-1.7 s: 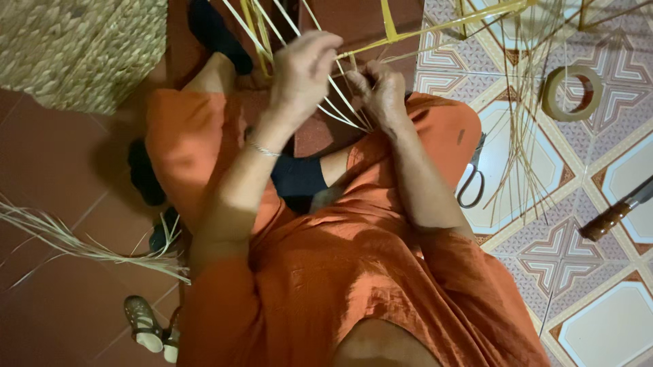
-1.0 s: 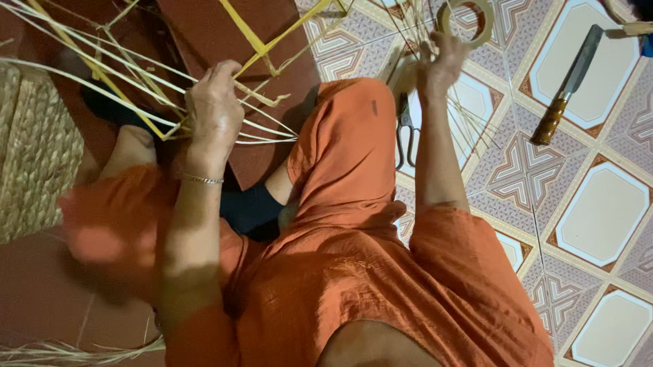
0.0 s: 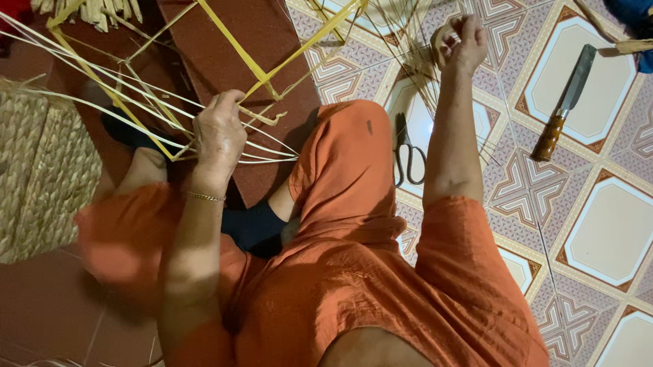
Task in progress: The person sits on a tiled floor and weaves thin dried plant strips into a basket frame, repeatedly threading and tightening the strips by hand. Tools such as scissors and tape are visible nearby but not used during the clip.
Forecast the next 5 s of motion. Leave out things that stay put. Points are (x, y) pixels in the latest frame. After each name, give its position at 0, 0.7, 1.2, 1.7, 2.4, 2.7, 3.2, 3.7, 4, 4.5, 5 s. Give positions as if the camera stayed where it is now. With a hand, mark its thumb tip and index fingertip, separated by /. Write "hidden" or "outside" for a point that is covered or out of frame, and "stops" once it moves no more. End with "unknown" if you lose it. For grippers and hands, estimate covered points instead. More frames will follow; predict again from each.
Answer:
yellow wire basket frame: (209, 63) (206, 63) (224, 65) (234, 66) (248, 70) (247, 73) (252, 77) (240, 94) (239, 93) (238, 77) (234, 77)
thin pale plant strip: (461, 12) (466, 25) (300, 60) (200, 69) (215, 80) (222, 73) (235, 84) (242, 95) (245, 96) (213, 78) (184, 96)
flat tan binding strip: (261, 117) (258, 118) (265, 108) (268, 101) (258, 99) (262, 102) (263, 102) (261, 97) (259, 98) (281, 121) (250, 90)
left hand: (235, 104)/(239, 93) (233, 103)/(237, 92) (238, 97)/(237, 88) (221, 83)/(227, 89) (155, 67)/(166, 63) (227, 80)/(232, 80) (186, 68)/(195, 71) (230, 85)/(239, 90) (231, 85)/(236, 84) (230, 85)/(235, 83) (246, 91)/(241, 91)
right hand: (473, 15)/(465, 20) (482, 68)/(474, 68) (364, 108)/(357, 111) (290, 102)/(291, 102) (267, 102)/(269, 102) (270, 105)/(264, 97) (272, 101)/(270, 99) (272, 89)/(281, 96) (274, 98)/(281, 99) (265, 94)/(271, 105) (264, 40)/(255, 61)

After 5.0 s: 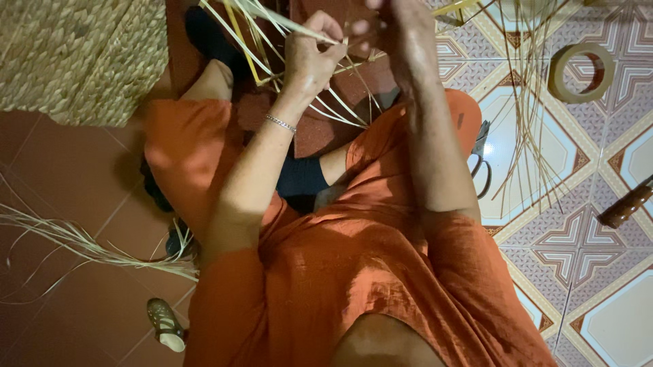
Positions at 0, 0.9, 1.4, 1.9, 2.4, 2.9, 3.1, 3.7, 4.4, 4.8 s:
yellow wire basket frame: (342, 20) (354, 23) (353, 21) (358, 19) (359, 17) (359, 11) (359, 9) (354, 10) (358, 16) (359, 17)
thin pale plant strip: (286, 22) (332, 15) (329, 16) (327, 14) (317, 9) (322, 6) (326, 4) (320, 4) (356, 11) (327, 11)
flat tan binding strip: (357, 39) (345, 26) (350, 56) (357, 25) (343, 51) (376, 93) (378, 91) (350, 35) (353, 56) (349, 48)
left hand: (346, 40)/(342, 38) (350, 50)/(352, 44) (341, 47)/(342, 46) (344, 42)/(342, 41) (345, 37)/(346, 42) (330, 61)/(342, 33) (335, 54)/(341, 41) (348, 53)/(341, 40) (342, 58)/(346, 54) (344, 58)/(341, 24)
right hand: outside/(375, 10) (347, 64)/(357, 64) (345, 66)/(362, 58) (343, 69)/(346, 64) (335, 69)/(336, 66) (363, 59)/(365, 49) (366, 50)/(360, 46) outside (357, 67)/(367, 52) (369, 31)/(373, 25)

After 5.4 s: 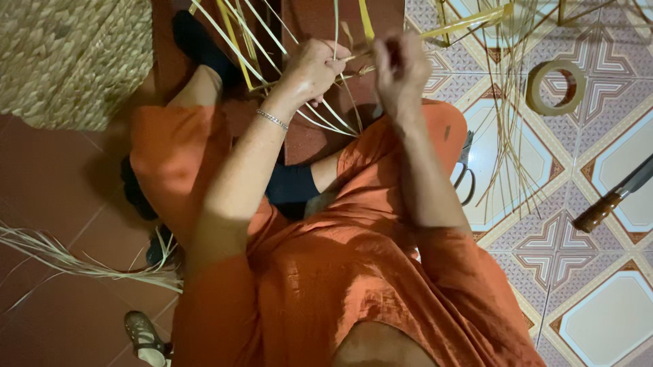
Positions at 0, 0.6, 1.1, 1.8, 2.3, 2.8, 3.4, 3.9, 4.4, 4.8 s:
yellow wire basket frame: (355, 31) (358, 33) (298, 32) (309, 30) (307, 27) (306, 26) (341, 35) (350, 41) (346, 38) (342, 40)
thin pale plant strip: (336, 20) (321, 26) (279, 12) (284, 6) (281, 0) outside (291, 17) (307, 37) (315, 45) (315, 54)
thin pale plant strip: hidden hidden hidden (500, 88) (509, 92) (495, 70) (341, 43) (306, 49) (323, 31) (327, 31)
flat tan binding strip: (348, 39) (351, 64) (348, 74) (355, 70) (356, 71) (351, 74) (353, 67) (353, 69) (352, 67) (348, 68)
left hand: (341, 60)/(344, 57) (320, 51)/(317, 21) (332, 60)/(336, 56) (339, 62)/(342, 59) (340, 63)/(342, 60) (327, 68)/(335, 55) (343, 52)/(338, 57) outside outside outside/(303, 2)
right hand: (372, 42)/(379, 36) (360, 69)/(373, 70) (365, 80)/(375, 85) (497, 114)/(500, 115) (512, 112)/(514, 112) (518, 83)/(518, 84) (364, 71)/(366, 67) (370, 64)/(373, 67) (355, 74)/(361, 75) (354, 75)/(357, 77)

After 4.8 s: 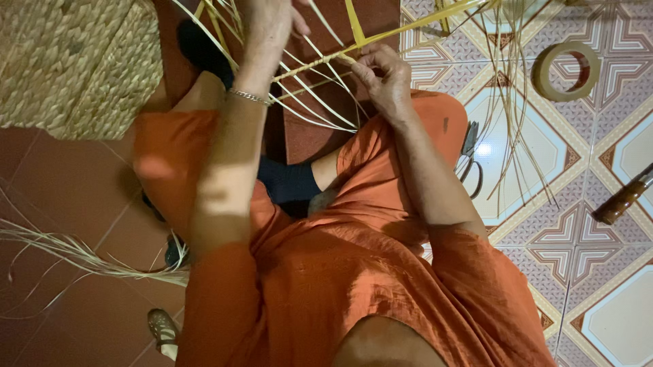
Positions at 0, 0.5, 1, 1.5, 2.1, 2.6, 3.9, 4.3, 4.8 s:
yellow wire basket frame: (340, 31) (342, 33) (340, 34) (343, 29) (333, 42) (334, 42) (345, 26) (344, 26) (349, 25)
thin pale plant strip: (313, 46) (317, 47) (284, 12) (287, 12) hidden hidden (293, 12) (294, 15) (297, 17)
thin pale plant strip: (324, 22) (331, 29) (329, 34) (327, 24) (333, 33) (335, 42) (321, 18) (331, 18) (331, 16)
flat tan binding strip: (347, 59) (351, 60) (349, 59) (351, 60) (361, 51) (348, 64) (354, 58) (351, 56) (357, 44)
left hand: outside outside/(309, 2) (324, 17)/(325, 15) (329, 28)/(331, 28) (343, 34)/(336, 32) (341, 39)/(342, 37) (345, 42)/(347, 26) (342, 58)/(349, 34) (347, 52)/(345, 41)
right hand: (354, 65)/(357, 67) (356, 66)/(359, 66) (356, 65)/(360, 66) (362, 68)/(368, 76) (380, 21)/(374, 35) (351, 69)/(356, 71) (368, 62)/(365, 68) (373, 65)/(369, 49) (376, 24)/(383, 25)

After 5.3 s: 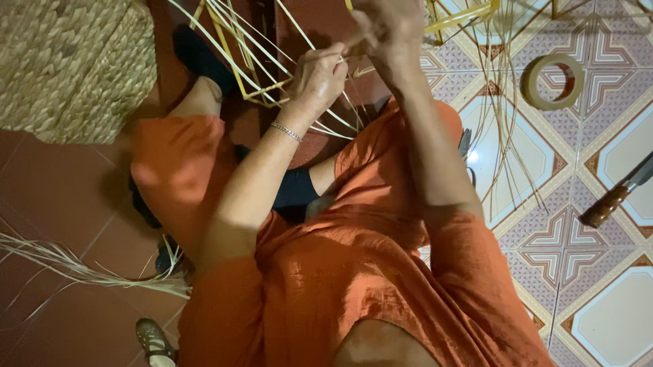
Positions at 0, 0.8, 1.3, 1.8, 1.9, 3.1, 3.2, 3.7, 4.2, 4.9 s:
yellow wire basket frame: (342, 31) (344, 32) (346, 30) (343, 29) (345, 29) (348, 24) (347, 26) (343, 27) (350, 30) (357, 17)
thin pale plant strip: (330, 23) (328, 21) (339, 20) hidden hidden (325, 15) (329, 17) (333, 16) (325, 33) (317, 18)
flat tan binding strip: (355, 41) (356, 57) (352, 54) (369, 47) (358, 58) (357, 48) (364, 39) (361, 44) (361, 49) (357, 37)
left hand: (343, 57)/(347, 54) (346, 63)/(342, 46) (348, 59)/(351, 46) (348, 60)/(355, 54) (350, 62)/(351, 67) (356, 56)/(346, 53) (358, 54)/(351, 52) (353, 52)/(350, 49) (215, 69)/(206, 48) (232, 37)/(225, 25)
right hand: (358, 15)/(362, 8) (366, 63)/(371, 60) (362, 33)/(364, 29) (388, 38)/(386, 36) (371, 62)/(373, 58) (360, 38)/(367, 5) (355, 29)/outside (374, 31)/(370, 23) (364, 48)/(370, 35) (373, 34)/(379, 33)

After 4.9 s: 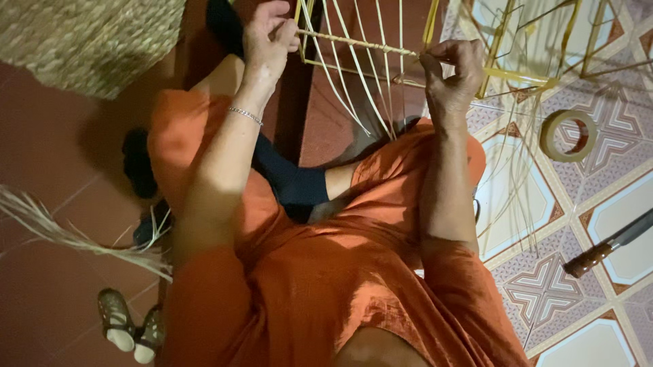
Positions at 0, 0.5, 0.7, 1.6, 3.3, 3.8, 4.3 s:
yellow wire basket frame: (418, 36) (438, 9) (439, 15) outside (429, 22) (431, 19) outside
thin pale plant strip: (362, 31) (388, 5) (390, 5) outside outside outside outside
thin pale plant strip: (381, 26) (409, 4) (410, 5) outside outside outside outside
flat tan binding strip: (413, 54) (424, 48) (424, 46) (438, 60) (435, 124) (437, 123) (435, 102)
left hand: (292, 20)/(289, 7) (300, 47)/(295, 18) (297, 52)/(294, 33) (277, 13)/(280, 4) outside outside/(272, 3) (275, 116)/(274, 119)
right hand: (428, 56)/(436, 55) (433, 49)/(439, 44) (433, 51)/(440, 50) (455, 57)/(464, 62) (462, 127)/(475, 120) (456, 123)/(471, 116) (445, 101)/(452, 99)

